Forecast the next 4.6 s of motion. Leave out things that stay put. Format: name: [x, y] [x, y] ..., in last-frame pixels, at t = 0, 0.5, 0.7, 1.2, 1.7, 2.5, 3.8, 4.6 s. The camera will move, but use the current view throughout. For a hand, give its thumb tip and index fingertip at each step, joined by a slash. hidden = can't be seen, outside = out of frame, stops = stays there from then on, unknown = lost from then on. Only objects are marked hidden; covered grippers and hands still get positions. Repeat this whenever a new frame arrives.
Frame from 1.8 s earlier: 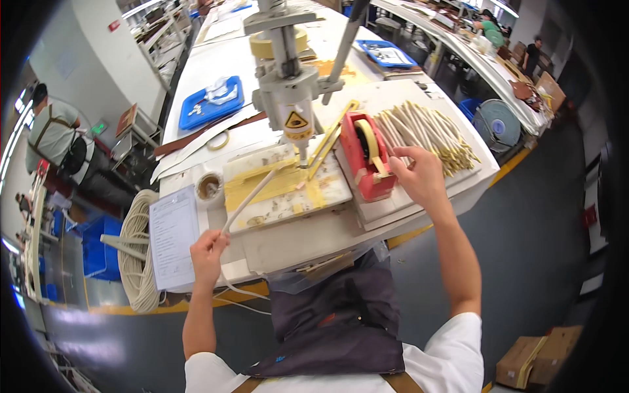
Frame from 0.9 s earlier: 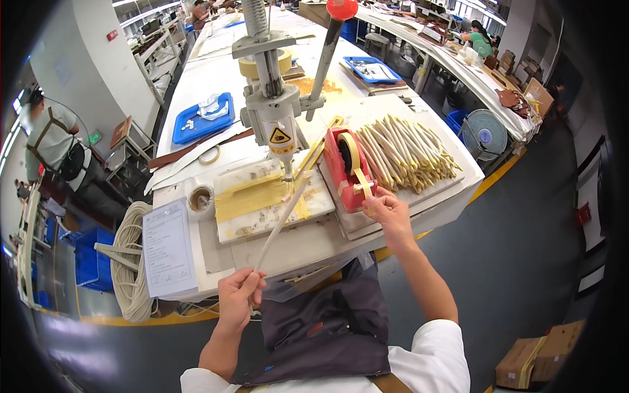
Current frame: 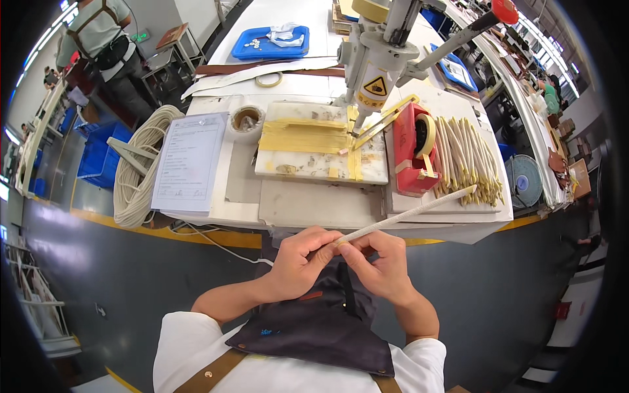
long white cord: [388, 222] [395, 234] [399, 247] [409, 247] [401, 245] [393, 255] [368, 217] [342, 158]
small strip of yellow masking tape: [337, 244] [347, 253] [345, 261] [358, 265] [366, 275] [353, 256] [337, 245] [327, 166]
left hand: [336, 247]/[343, 237] [341, 255]/[343, 249] [344, 259]/[344, 258] [355, 275]/[352, 265] [360, 283]/[357, 295] [339, 263]/[346, 247] [327, 252]/[332, 260] [305, 182]/[306, 175]
right hand: [344, 247]/[350, 248] [349, 259]/[356, 252] [354, 266]/[360, 258] [368, 256]/[367, 250] [366, 270]/[382, 223] [353, 264]/[355, 251] [357, 227]/[344, 231] [362, 142]/[377, 131]

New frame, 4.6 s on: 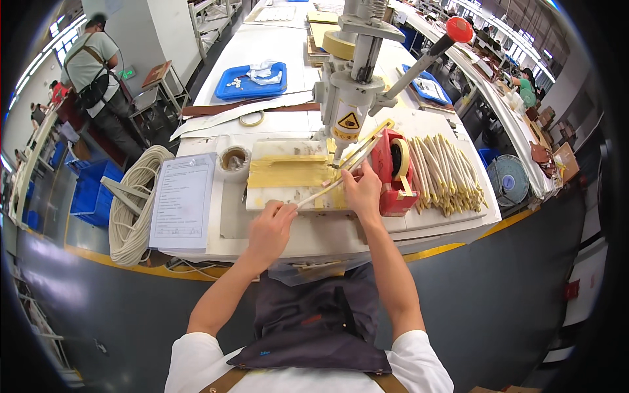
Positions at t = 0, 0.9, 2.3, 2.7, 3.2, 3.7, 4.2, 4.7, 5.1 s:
long white cord: [326, 189] [326, 181] [334, 176] [331, 177] [324, 179] [306, 177] [302, 177] [301, 174] [299, 172]
short white cord piece with taped ends: hidden hidden hidden hidden hidden [363, 151] [362, 146] [365, 157] [482, 157]
press lever with red knob: [426, 61] [426, 61] [426, 61] [422, 62] [419, 121] [425, 61] stops
small strip of yellow masking tape: [313, 197] [329, 179] hidden hidden hidden hidden hidden hidden hidden
left hand: [293, 215]/[294, 208] [293, 205]/[304, 191] [303, 199]/[318, 185] [300, 200]/[316, 186] [299, 195]/[313, 181] [302, 189]/[300, 178] [301, 188]/[297, 185] [298, 186]/[294, 182] [295, 184]/[291, 182]
right hand: [344, 172]/[358, 159] [351, 163]/[355, 153] [375, 154]/[368, 150] [479, 18]/[458, 23] [477, 148]/[453, 151] [401, 101]/[411, 91] [344, 179]/[338, 168] [346, 187]/[345, 182] [479, 188]/[485, 190]

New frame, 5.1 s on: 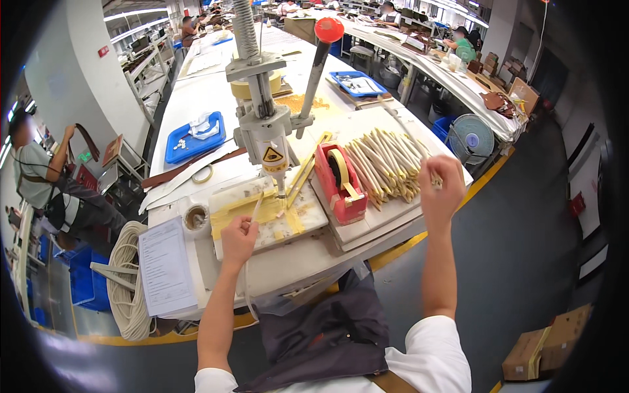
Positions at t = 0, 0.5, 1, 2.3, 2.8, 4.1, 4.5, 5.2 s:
long white cord: [255, 211] [252, 212] [288, 269] [246, 231] [246, 232] [300, 258] [316, 245] [343, 257]
small strip of yellow masking tape: hidden hidden hidden hidden hidden [358, 191] [366, 206] [310, 287]
left hand: [256, 223]/[252, 222] [254, 224]/[251, 222] [284, 280]/[282, 273] [212, 252]/[210, 246] [214, 250]/[212, 248] [270, 294]/[278, 297] [283, 280]/[291, 282] [307, 291]/[310, 283]
right hand: [425, 164]/[431, 164] [416, 157]/[416, 154] [305, 268]/[300, 259] [286, 224]/[285, 220] [286, 224]/[285, 219] [367, 193]/[360, 198] [364, 209]/[365, 219] [314, 286]/[321, 285]

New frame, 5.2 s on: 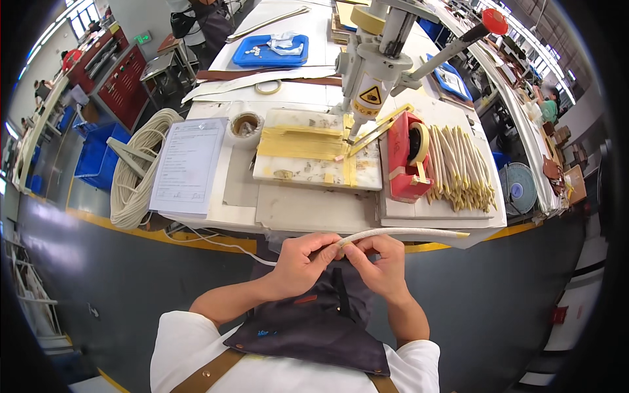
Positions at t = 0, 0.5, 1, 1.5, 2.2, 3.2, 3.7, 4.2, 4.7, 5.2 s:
long white cord: [388, 231] [394, 241] [406, 247] [385, 225] [383, 251] [388, 245] [345, 195] [346, 186] [348, 182] [339, 176]
small strip of yellow masking tape: [341, 246] [350, 254] [354, 258] [361, 267] [357, 252] [349, 250] [311, 218] [325, 208] [329, 196] [331, 180]
left hand: [338, 249]/[343, 242] [344, 253]/[345, 256] [355, 262]/[349, 255] [355, 272]/[355, 290] [337, 259]/[346, 244] [343, 261]/[340, 259] [297, 228]/[303, 227] [297, 235]/[303, 242] [294, 221]/[291, 214] [298, 197]/[299, 191]
right hand: [347, 247]/[352, 249] [349, 260]/[357, 250] [368, 254]/[368, 249] [362, 255]/[375, 219] [353, 262]/[353, 247] [352, 253]/[348, 247] [368, 180]/[353, 177] [369, 159]/[365, 144] [376, 158]/[373, 149] [369, 153]/[379, 143]

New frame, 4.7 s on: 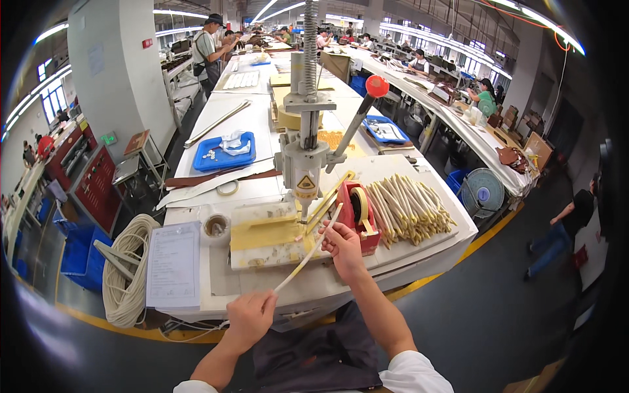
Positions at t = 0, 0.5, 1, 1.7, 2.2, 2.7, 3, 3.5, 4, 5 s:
long white cord: [310, 255] [303, 252] [293, 239] [300, 237] [302, 236] [301, 237] [311, 230] [321, 221] [286, 256] [284, 254]
small strip of yellow masking tape: [297, 270] [297, 257] [297, 236] hidden hidden hidden hidden hidden hidden hidden
left hand: [273, 297]/[270, 292] [273, 277]/[272, 273] [271, 255]/[271, 251] [280, 258]/[284, 246] [284, 256]/[287, 244] [288, 253]/[294, 242] [295, 249]/[303, 238] [281, 249]/[276, 227] outside outside
right hand: [329, 229]/[325, 222] [325, 226]/[331, 214] [318, 215]/[320, 210] [320, 218]/[322, 210] [319, 218]/[322, 213] [318, 220]/[320, 214] [324, 216]/[325, 208] [323, 216]/[324, 207] [319, 216]/[320, 206] [316, 216]/[318, 206]

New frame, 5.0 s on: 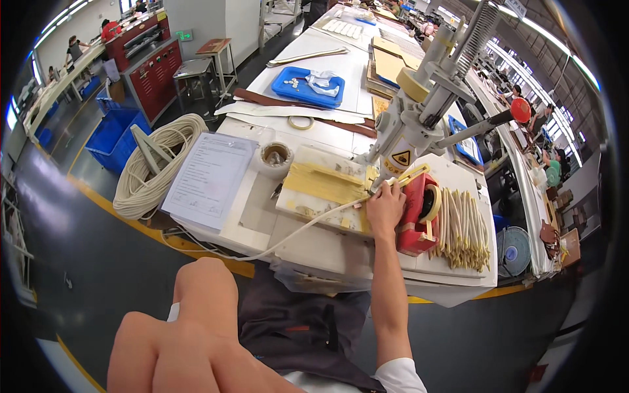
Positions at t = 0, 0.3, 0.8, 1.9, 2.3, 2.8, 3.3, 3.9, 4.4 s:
long white cord: [329, 213] [329, 213] [329, 211] [354, 204] [355, 204] [360, 202] [361, 203] [361, 203] [367, 201]

